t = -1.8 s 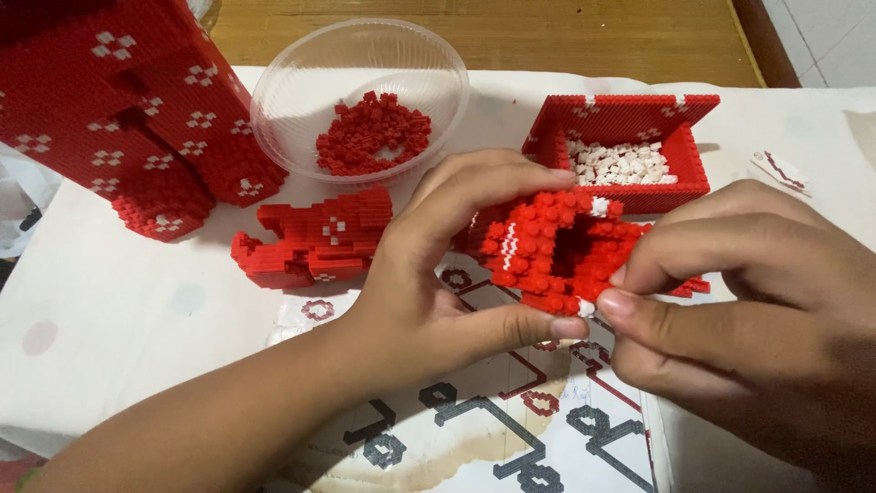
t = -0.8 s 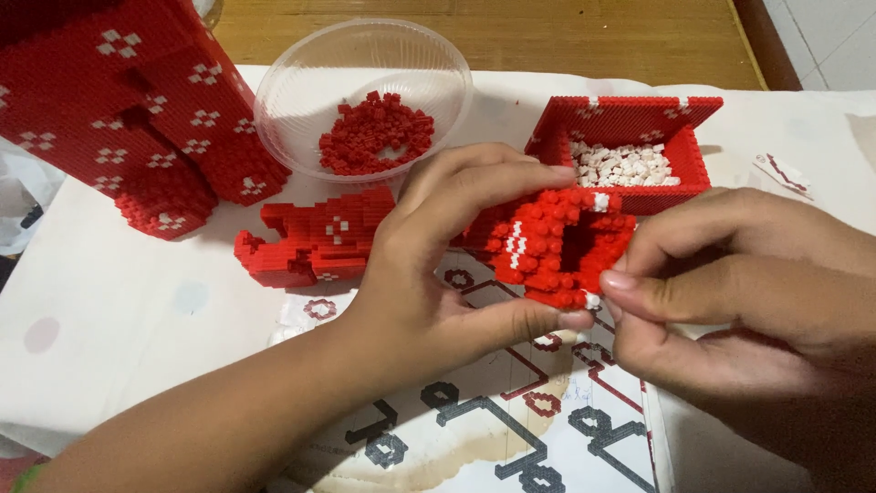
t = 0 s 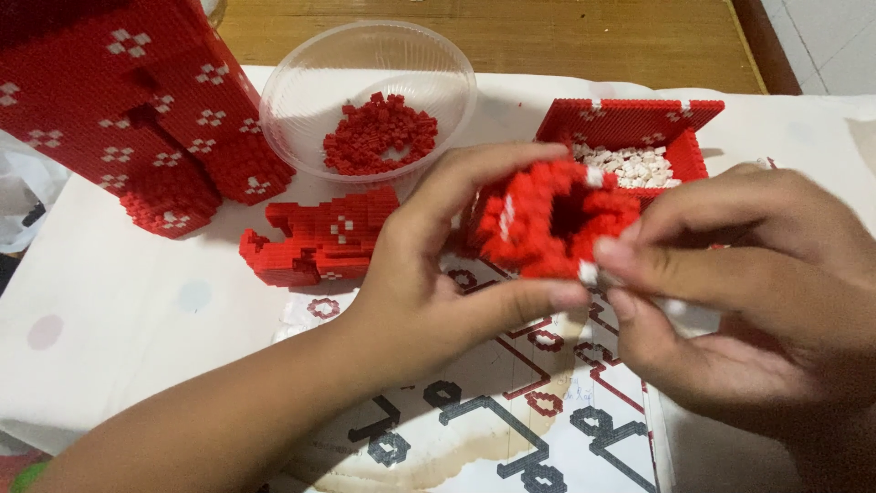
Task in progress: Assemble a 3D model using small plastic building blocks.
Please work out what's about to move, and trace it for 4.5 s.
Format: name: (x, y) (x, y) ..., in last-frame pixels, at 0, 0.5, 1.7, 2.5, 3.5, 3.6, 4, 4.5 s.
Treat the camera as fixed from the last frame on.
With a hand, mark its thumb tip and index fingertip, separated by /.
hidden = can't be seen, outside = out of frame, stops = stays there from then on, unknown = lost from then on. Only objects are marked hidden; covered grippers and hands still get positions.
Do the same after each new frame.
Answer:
hollow red block model with white studs: (558, 222) (565, 277) (555, 288) (560, 283) (564, 285) (562, 289) (562, 293) (563, 285)
left hand: (575, 302)/(552, 154) (537, 240)/(590, 199) (556, 253)/(597, 235) (554, 225)/(591, 219) (573, 297)/(588, 171) (568, 294)/(589, 196) (569, 300)/(587, 210) (570, 293)/(583, 200)
right hand: (610, 274)/(613, 249) (606, 300)/(622, 209) (633, 265)/(610, 234) (642, 277)/(609, 213) (641, 245)/(629, 187) (646, 245)/(626, 177) (640, 253)/(619, 202) (634, 261)/(629, 184)

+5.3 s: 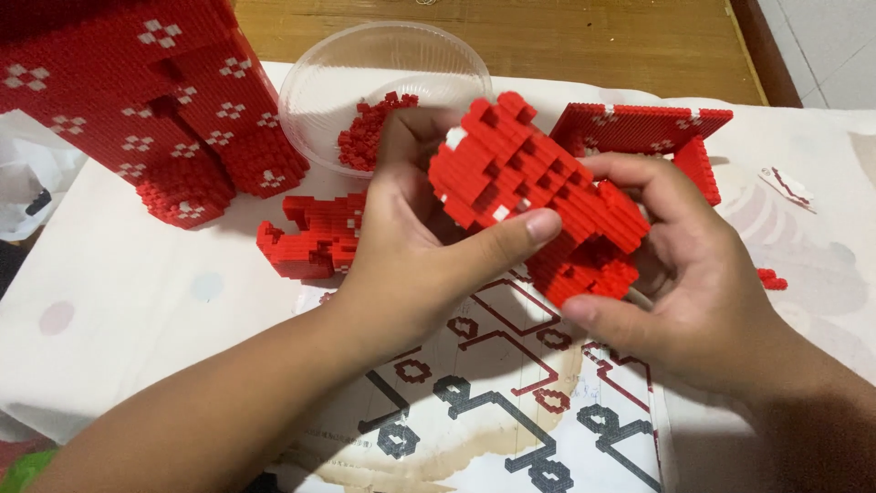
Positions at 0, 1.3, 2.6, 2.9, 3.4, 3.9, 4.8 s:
hollow red block model with white studs: (541, 203) (562, 214) (555, 266) (536, 237) (508, 242) (483, 223) (497, 223)
left hand: (544, 223)/(475, 134) (562, 243)/(526, 135) (540, 353)/(561, 211) (537, 317)/(541, 199) (540, 316)/(524, 204) (523, 284)/(494, 205) (528, 275)/(519, 217)
right hand: (570, 307)/(585, 171) (617, 243)/(608, 148) (565, 327)/(598, 211) (539, 331)/(581, 200) (588, 278)/(582, 229) (571, 281)/(570, 292) (712, 118)/(705, 135)

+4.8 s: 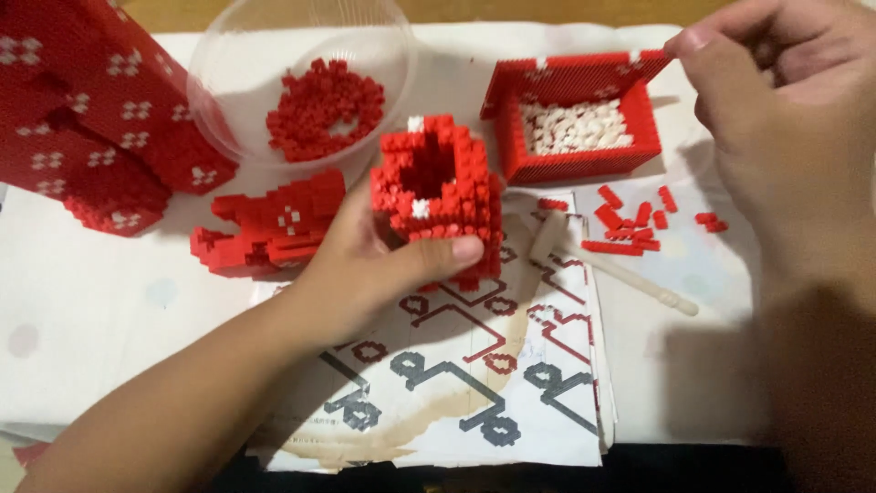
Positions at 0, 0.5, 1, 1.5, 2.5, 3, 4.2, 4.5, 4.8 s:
hollow red block model with white studs: (438, 192) (457, 234) (455, 235) (453, 284) (492, 273) (485, 259) (540, 337) (541, 339) (539, 355)
left hand: (473, 253)/(467, 179) (501, 305)/(480, 198) (498, 302)/(502, 187) (499, 348)/(496, 236) (496, 330)/(480, 233) (495, 324)/(523, 224) (526, 414)/(571, 279) (526, 419)/(567, 278) (505, 440)/(567, 290)
right hand: (690, 28)/(682, 51) (610, 209)/(607, 223) (674, 216)/(688, 232) (682, 235)/(667, 240) (538, 363)/(537, 349) (564, 367)/(566, 318) (528, 389)/(552, 364) (532, 383)/(564, 353) (548, 404)/(563, 377)

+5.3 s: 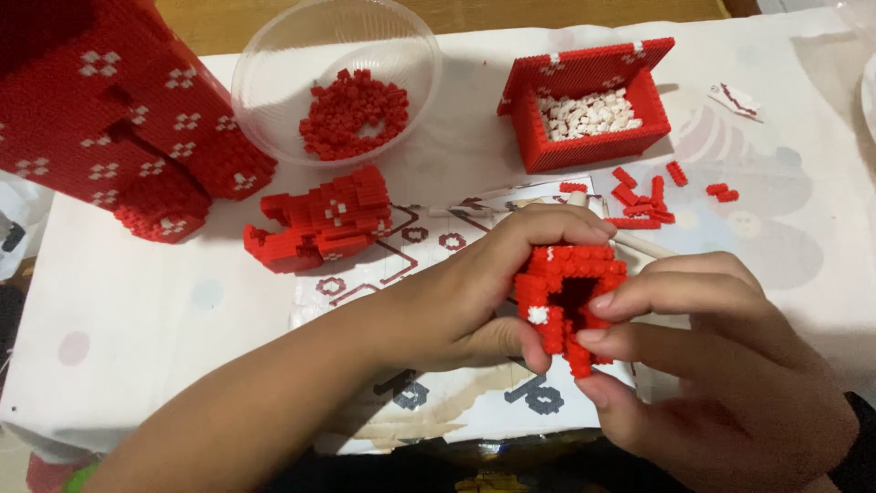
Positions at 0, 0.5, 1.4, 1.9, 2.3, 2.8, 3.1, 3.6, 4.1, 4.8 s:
hollow red block model with white studs: (571, 299) (575, 302) (575, 300) (578, 299) (580, 300) (580, 273) (559, 244) (556, 260) (559, 263) (583, 312)
left hand: (535, 365)/(594, 236) (542, 361)/(598, 237) (532, 360)/(598, 236) (537, 359)/(601, 235) (542, 361)/(598, 235) (556, 327)/(599, 215) (570, 294)/(562, 172) (535, 256)/(560, 181) (543, 265)/(562, 187) (524, 320)/(570, 228)
right hand: (582, 370)/(595, 337) (587, 372)/(595, 337) (577, 372)/(595, 335) (577, 371)/(597, 333) (583, 369)/(601, 335) (589, 341)/(604, 310) (577, 266)/(594, 243) (570, 260)/(577, 227) (576, 266)/(577, 237) (537, 365)/(590, 227)

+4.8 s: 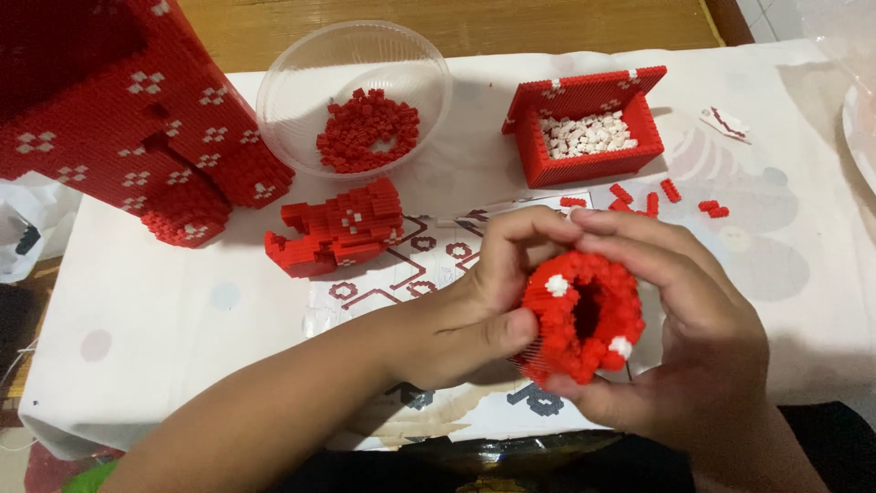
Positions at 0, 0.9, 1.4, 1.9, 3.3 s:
hollow red block model with white studs: (580, 318) (556, 294) (444, 178) (445, 180) (485, 241)
left hand: (526, 322)/(569, 239) (553, 357)/(593, 227) (458, 211)/(459, 159) (471, 215)/(474, 169) (505, 312)/(504, 177)
right hand: (537, 368)/(588, 239) (523, 386)/(595, 237) (568, 341)/(554, 309) (572, 351)/(538, 308) (579, 358)/(564, 341)

